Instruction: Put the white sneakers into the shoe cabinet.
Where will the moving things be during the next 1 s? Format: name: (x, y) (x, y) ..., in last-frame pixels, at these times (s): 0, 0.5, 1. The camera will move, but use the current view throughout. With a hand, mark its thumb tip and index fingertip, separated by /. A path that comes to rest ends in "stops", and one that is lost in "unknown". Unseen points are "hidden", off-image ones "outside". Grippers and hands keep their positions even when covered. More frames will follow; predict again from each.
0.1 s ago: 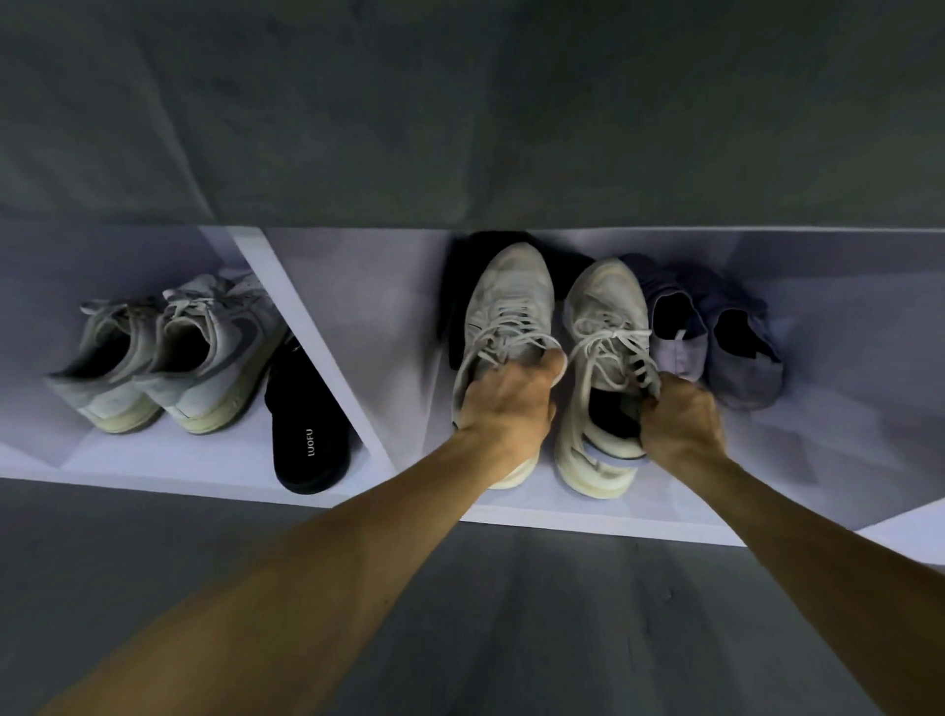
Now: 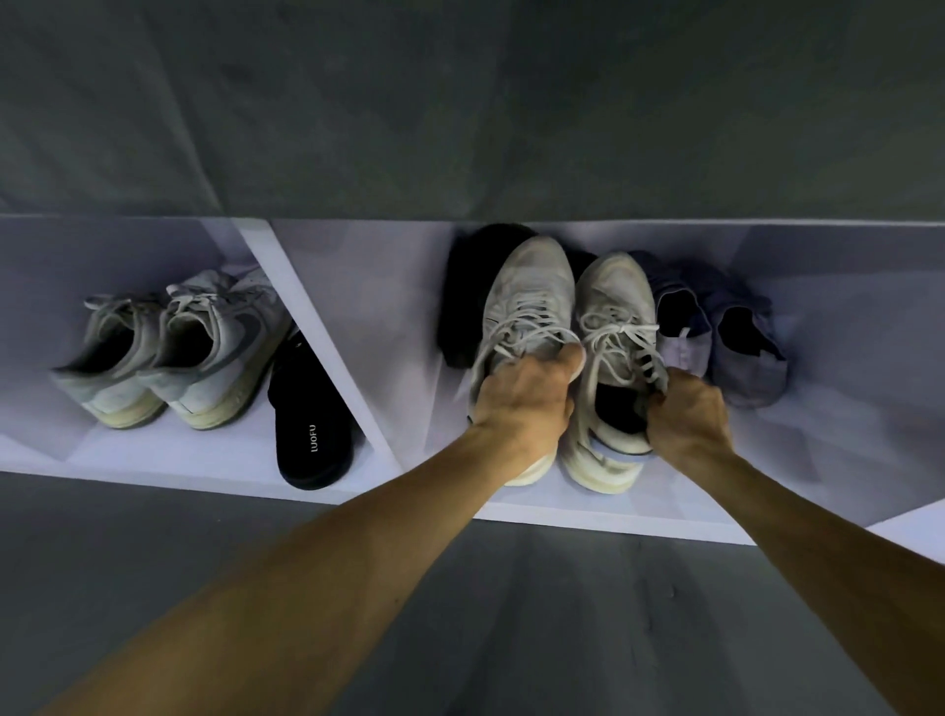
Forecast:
white sneaker: (524, 343) (517, 360) (509, 362)
white sneaker: (611, 372) (603, 377) (593, 383)
left hand: (565, 386)/(574, 358) (553, 390)/(556, 370) (559, 381)/(544, 361)
right hand: (657, 395)/(660, 385) (646, 389)/(649, 380) (620, 369)/(632, 363)

